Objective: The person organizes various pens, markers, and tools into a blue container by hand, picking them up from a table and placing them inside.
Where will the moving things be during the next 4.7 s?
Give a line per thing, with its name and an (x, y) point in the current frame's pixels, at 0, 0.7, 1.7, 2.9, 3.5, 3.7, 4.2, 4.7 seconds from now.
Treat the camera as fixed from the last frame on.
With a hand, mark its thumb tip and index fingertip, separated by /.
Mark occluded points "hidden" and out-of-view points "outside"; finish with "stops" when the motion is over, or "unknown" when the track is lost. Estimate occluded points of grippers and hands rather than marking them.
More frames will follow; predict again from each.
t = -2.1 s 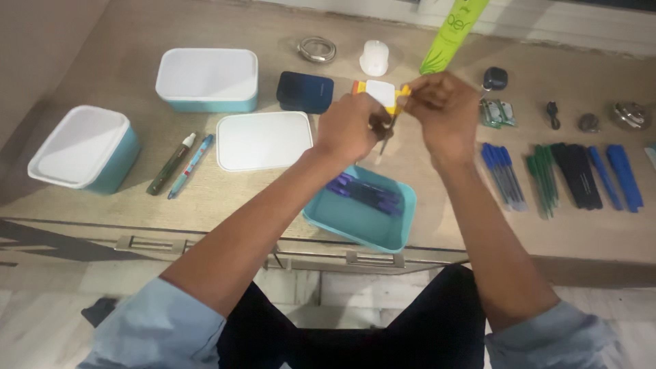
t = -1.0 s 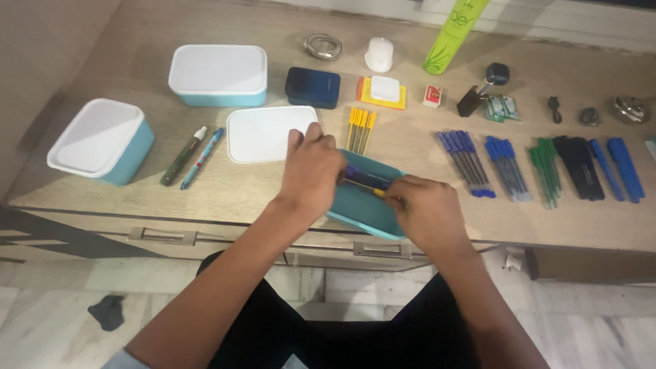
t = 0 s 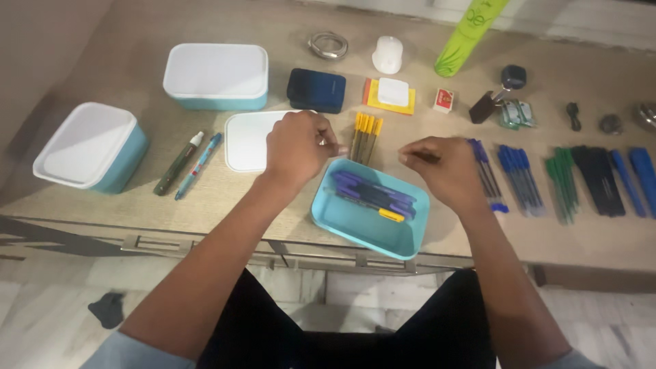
yellow-capped pen: (374, 140) (373, 142) (377, 188) (354, 201) hidden hidden hidden (363, 210)
left hand: (345, 152)/(330, 146) (367, 147)/(369, 133) (347, 133)/(340, 121) (339, 187)/(341, 193) (338, 184)/(341, 189) (342, 185)/(342, 192) (344, 193)/(344, 198) (344, 140)/(344, 137)
right hand: (404, 159)/(406, 153) (386, 139)/(383, 117) (370, 161)/(358, 143) (375, 201)/(360, 194) (357, 195)/(363, 194) (359, 196)/(366, 198) (359, 200)/(365, 205) (388, 140)/(387, 135)

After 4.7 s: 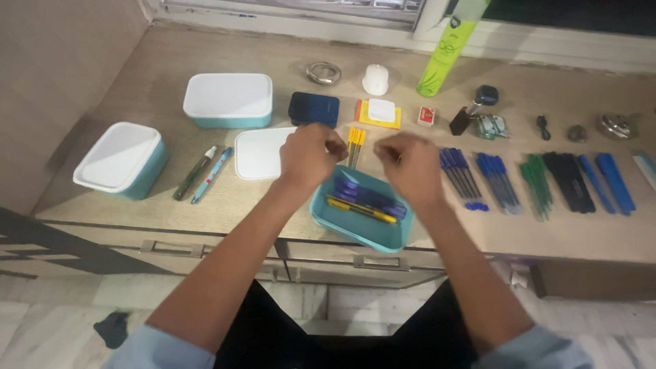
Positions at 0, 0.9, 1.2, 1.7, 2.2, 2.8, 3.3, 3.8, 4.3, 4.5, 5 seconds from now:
yellow-capped pen: (359, 149) (372, 148) (378, 130) (403, 133) (370, 206) (364, 218) (364, 218) hidden hidden hidden hidden
left hand: (341, 152)/(342, 150) (350, 152)/(351, 144) (377, 148)/(369, 143) (365, 155)/(371, 149) (341, 193)/(341, 183) (339, 200)/(342, 196) (340, 204)/(341, 199) (339, 200)/(343, 202) (336, 215)/(340, 207) (338, 211)/(340, 202) (337, 198)/(337, 200)
right hand: (380, 152)/(380, 148) (376, 141)/(382, 127) (393, 115)/(391, 99) (434, 122)/(436, 108) (406, 223)/(407, 212) (395, 229)/(385, 228) (390, 226)/(383, 230) (363, 229)/(377, 196) (346, 228)/(378, 201) stops

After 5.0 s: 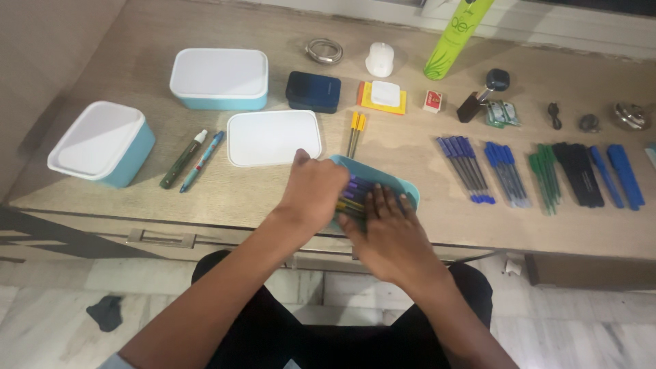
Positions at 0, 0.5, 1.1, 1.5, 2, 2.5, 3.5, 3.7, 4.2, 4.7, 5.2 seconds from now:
yellow-capped pen: (358, 135) (358, 135) (360, 134) (370, 134) (385, 110) (331, 197) (352, 211) (352, 210) (333, 209) stops
yellow-capped pen: (353, 134) (353, 134) (353, 134) (353, 134) (353, 134) (353, 134) (353, 134) (353, 134) (353, 134) (353, 133) (364, 116)
left hand: (335, 187)/(336, 190) (332, 137)/(326, 133) (345, 129)/(349, 129) (343, 137)/(348, 134) (350, 146)/(346, 128) (311, 181)/(308, 168) (335, 187)/(337, 190) (338, 189)/(339, 192) (357, 142)/(344, 143) (346, 151)/(343, 133) (365, 135)/(348, 130)
right hand: (346, 217)/(374, 194) (397, 142)/(390, 134) (375, 130)/(372, 95) (378, 128)/(382, 104) (401, 96)/(403, 67) (333, 200)/(313, 165) (371, 219)/(369, 215) (374, 219)/(365, 217) (373, 137)/(373, 134) (354, 122)/(361, 118) (366, 105)/(367, 87)

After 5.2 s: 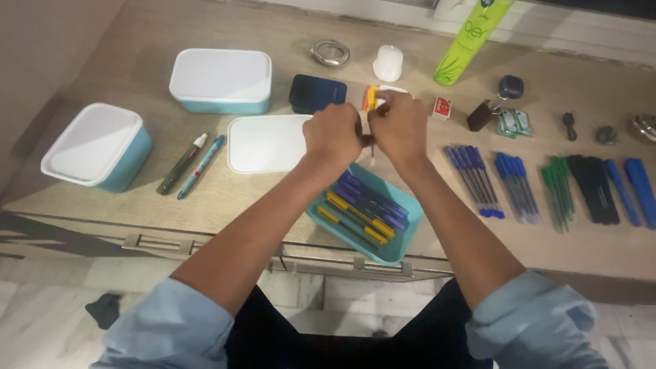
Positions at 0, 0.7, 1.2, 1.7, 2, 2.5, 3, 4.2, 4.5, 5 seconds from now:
open light blue container: (364, 213) (364, 213) (364, 213) (364, 213) (364, 213) (364, 213) (364, 213) (353, 199) (353, 197) (354, 192)
yellow-capped pen: (371, 122) (340, 210) (341, 206) (342, 206) (345, 209) (348, 210) (346, 202) stops
left hand: (372, 142)/(355, 137) (319, 183)/(323, 180) (319, 205)/(317, 200) (310, 194)/(318, 194) (313, 193)/(321, 194) (317, 194)/(323, 197) (326, 185)/(320, 184) (325, 184)/(317, 183) (325, 183)/(317, 182) (320, 178)/(314, 178)
right hand: (374, 111)/(375, 91) (351, 220)/(342, 204) (355, 219)/(343, 213) (356, 219)/(349, 214) (364, 230)/(357, 223) (358, 214)/(361, 207) (353, 209)/(353, 194) (354, 200)/(366, 195) (362, 200)/(363, 194) (364, 198)/(362, 191)

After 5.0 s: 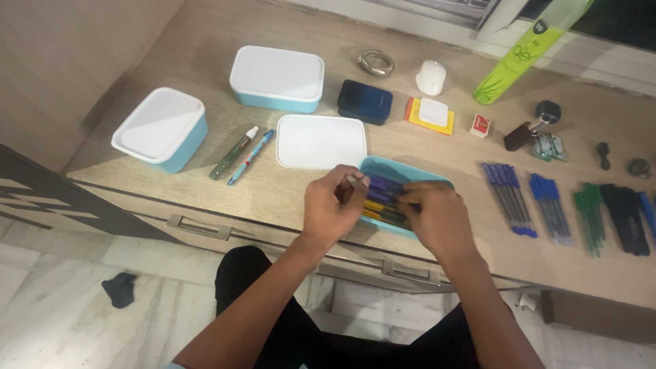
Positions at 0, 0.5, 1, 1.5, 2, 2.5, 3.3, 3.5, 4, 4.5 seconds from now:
open light blue container: (400, 198) (404, 199) (400, 202) (438, 209) (443, 214) stops
dark blue-capped pen: (499, 198) (499, 198) (499, 198) (499, 198) (499, 198) (504, 205) (508, 203) (504, 199) (460, 186) (449, 197)
left hand: (366, 181)/(361, 181) (361, 179)/(355, 176) (335, 175)/(329, 174) (385, 199)/(383, 202) (442, 154)/(448, 152) (475, 174)/(481, 172) (486, 172)/(489, 162) (481, 166)/(484, 158) (423, 165)/(425, 157) (411, 176)/(422, 179)
right hand: (403, 206)/(400, 199) (421, 194)/(418, 188) (445, 218)/(457, 201) (482, 215)/(488, 199) (523, 239)/(527, 233) (527, 240)/(527, 236) (518, 239)/(523, 229) (520, 230)/(526, 222) (495, 215)/(487, 208) (477, 214)/(468, 209)

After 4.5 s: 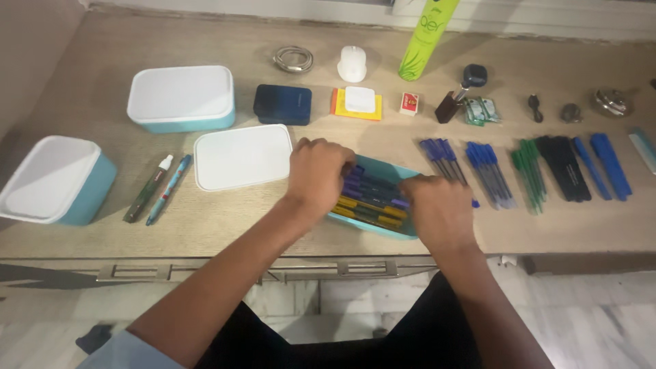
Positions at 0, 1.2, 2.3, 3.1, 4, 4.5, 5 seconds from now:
dark blue-capped pen: (377, 181) (394, 187) (394, 187) hidden hidden hidden hidden
dark blue-capped pen: (442, 162) (442, 162) (442, 162) (461, 158) (403, 167) (384, 182) (383, 188)
left hand: (338, 167)/(351, 167) (364, 173)/(374, 164) (413, 156)/(422, 117) (461, 132)/(460, 125) (367, 178)/(383, 175) (343, 176)/(357, 177) (346, 185)/(356, 187)
right hand: (410, 192)/(402, 188) (425, 179)/(421, 172) (464, 205)/(460, 201) (456, 193)/(468, 173) (422, 177)/(422, 161) (397, 189)/(400, 179) (413, 195)/(415, 184)

